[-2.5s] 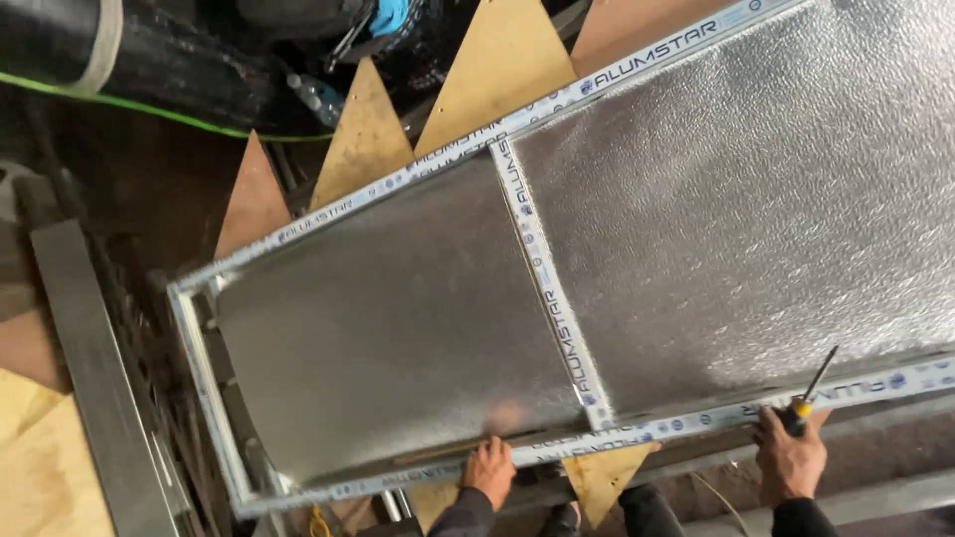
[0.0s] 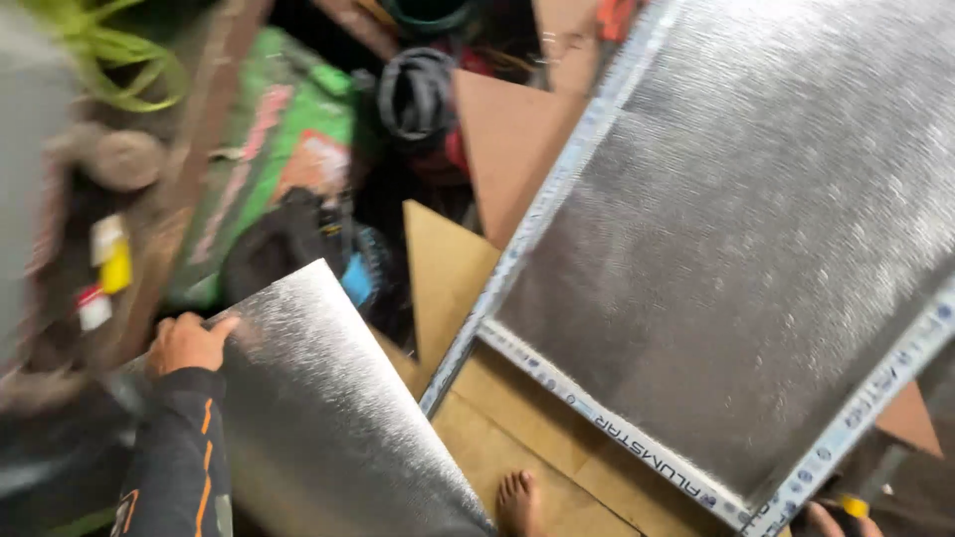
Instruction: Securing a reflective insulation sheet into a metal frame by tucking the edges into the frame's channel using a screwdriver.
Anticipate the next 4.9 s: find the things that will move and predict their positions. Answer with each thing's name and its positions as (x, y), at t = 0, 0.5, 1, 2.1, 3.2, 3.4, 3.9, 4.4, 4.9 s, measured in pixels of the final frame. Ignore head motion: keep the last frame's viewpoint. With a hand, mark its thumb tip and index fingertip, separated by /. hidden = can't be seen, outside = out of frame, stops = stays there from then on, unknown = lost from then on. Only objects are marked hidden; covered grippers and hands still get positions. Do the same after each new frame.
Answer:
yellow and black screwdriver: hidden (807, 509) (811, 504) (704, 534) (726, 508) (722, 499) (733, 512) (726, 507) (721, 504)
smaller reflective insulation sheet: (306, 433) (381, 299) stops
left hand: (235, 318)/(197, 330) (597, 271)/(607, 232) (652, 463)/(709, 420) (646, 478)/(710, 460) stops

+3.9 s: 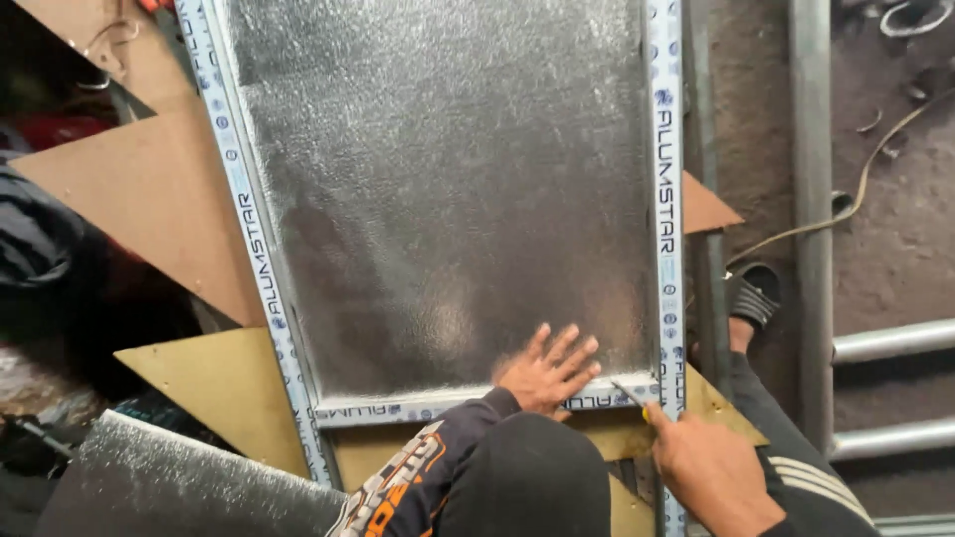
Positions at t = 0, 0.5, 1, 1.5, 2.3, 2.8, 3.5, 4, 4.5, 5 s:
yellow and black screwdriver: (643, 407) (635, 407) (630, 406) (627, 411) (644, 412) (647, 403) (640, 409) (661, 316) (649, 310) (649, 312)
left hand: (566, 416)/(598, 364) (572, 420)/(600, 364) (566, 417)/(598, 366) (567, 414)/(600, 364) (569, 423)/(594, 366) (577, 434)/(597, 365) (571, 416)/(599, 362) (564, 415)/(598, 367) (499, 333)/(505, 284) (472, 421)/(495, 346)
right hand: (659, 436)/(647, 402) (656, 444)/(643, 408) (653, 442)/(631, 402) (650, 439)/(632, 403) (664, 438)/(640, 400) (664, 440)/(645, 401) (667, 444)/(643, 403) (639, 360)/(684, 332) (618, 353)/(672, 332) (619, 354)/(671, 329)

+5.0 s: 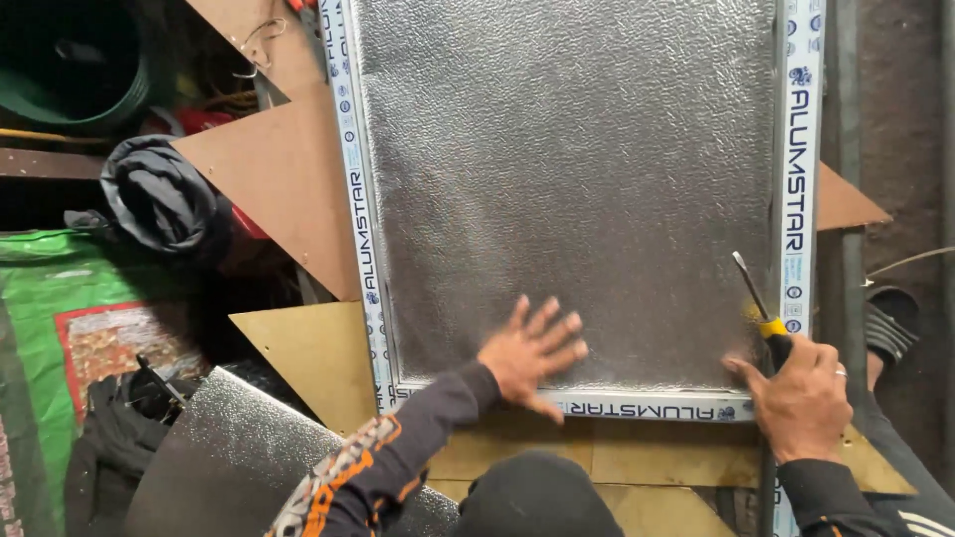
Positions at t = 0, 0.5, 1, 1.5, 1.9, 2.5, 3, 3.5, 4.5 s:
yellow and black screwdriver: (768, 322) (718, 375) (664, 430) (637, 419) (636, 412) (626, 433) (632, 415) (616, 418) (643, 418)
left hand: (556, 422)/(587, 345) (551, 425)/(590, 371) (567, 443)/(591, 370) stops
right hand: (730, 366)/(796, 344) (707, 421)/(728, 388) (679, 475)/(672, 428) (661, 450)/(647, 414) (661, 454)/(642, 414) (652, 461)/(638, 420) (658, 451)/(637, 412) (645, 449)/(624, 410) (673, 458)/(650, 414)

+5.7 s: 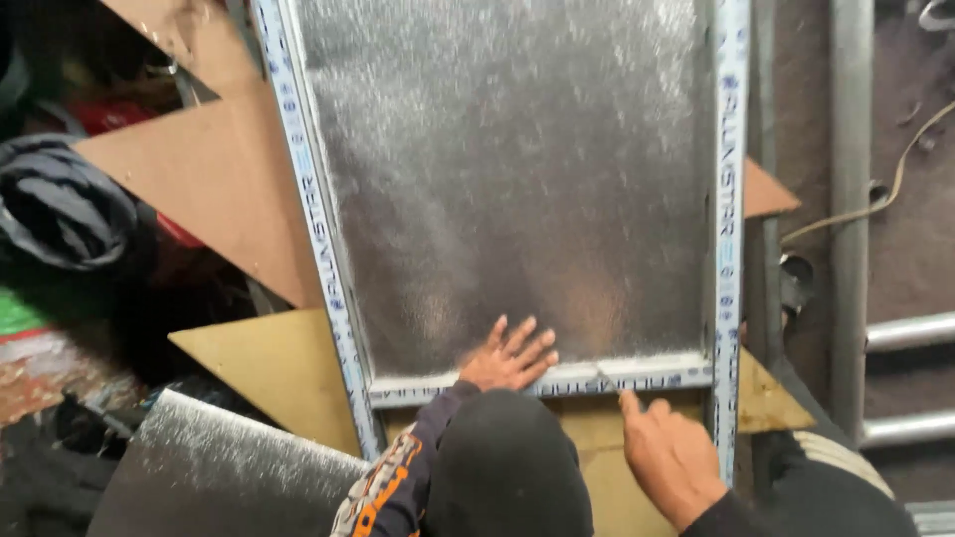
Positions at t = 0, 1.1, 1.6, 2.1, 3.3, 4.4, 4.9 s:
yellow and black screwdriver: (622, 394) (599, 339) (579, 338) (582, 344) (489, 399) (484, 400) (480, 401)
left hand: (542, 428)/(559, 355) (531, 411)/(557, 355) (476, 364)/(481, 310) (440, 409)/(458, 353) (443, 415)/(457, 360) stops
right hand: (649, 430)/(630, 397) (592, 380)/(618, 352) (577, 376)/(594, 348) (574, 377)/(595, 350) (501, 428)/(503, 400) (494, 430)/(497, 404) (491, 425)/(493, 405)

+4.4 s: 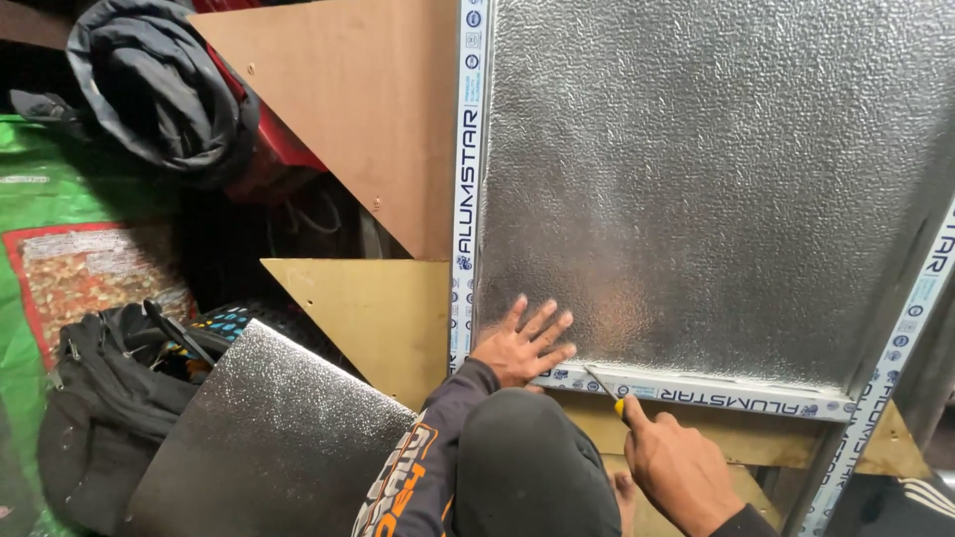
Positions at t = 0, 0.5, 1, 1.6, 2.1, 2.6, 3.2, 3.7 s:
yellow and black screwdriver: (618, 403) (612, 403) (610, 400) (604, 402) (596, 410) (633, 413) stops
left hand: (550, 413)/(577, 348) (550, 411)/(577, 348) (537, 397)/(575, 350) (543, 398)/(576, 348) (544, 402)/(574, 350) (551, 415)/(575, 350) stops
right hand: (632, 438)/(630, 408) (626, 432)/(624, 409) (620, 434)/(619, 404) (614, 423)/(613, 396) (603, 427)/(604, 400) (648, 440)/(644, 413) stops

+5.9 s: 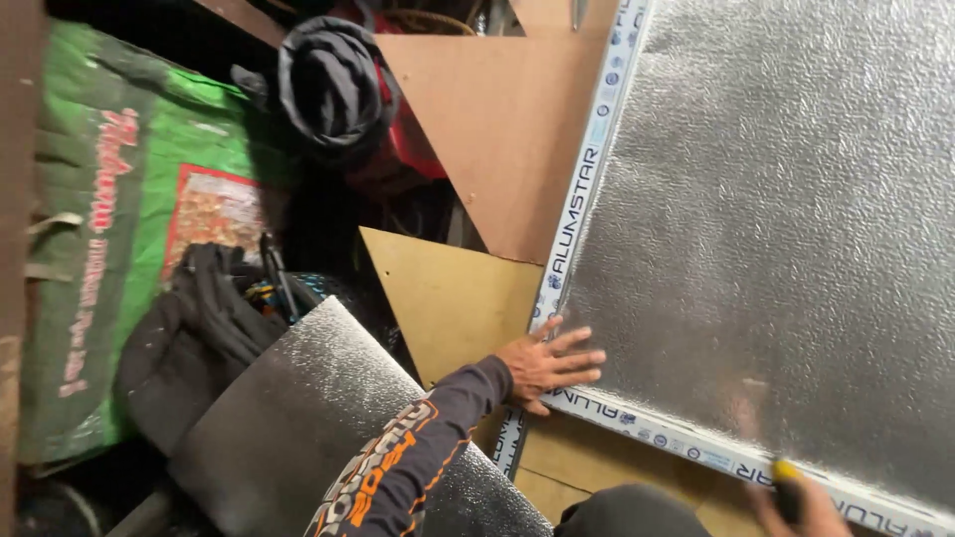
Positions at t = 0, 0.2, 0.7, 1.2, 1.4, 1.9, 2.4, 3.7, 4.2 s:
yellow and black screwdriver: (780, 465) (657, 441) (625, 436) (612, 428) (610, 419) (608, 416) (600, 424) (613, 425) (624, 424)
right hand: (725, 488)/(747, 466) (662, 483)/(686, 448) (635, 477)/(632, 435) (624, 457)/(623, 435) (614, 452)/(617, 418) (614, 445)/(613, 422) (612, 445)/(608, 423) (629, 457)/(622, 424) (645, 462)/(631, 427)

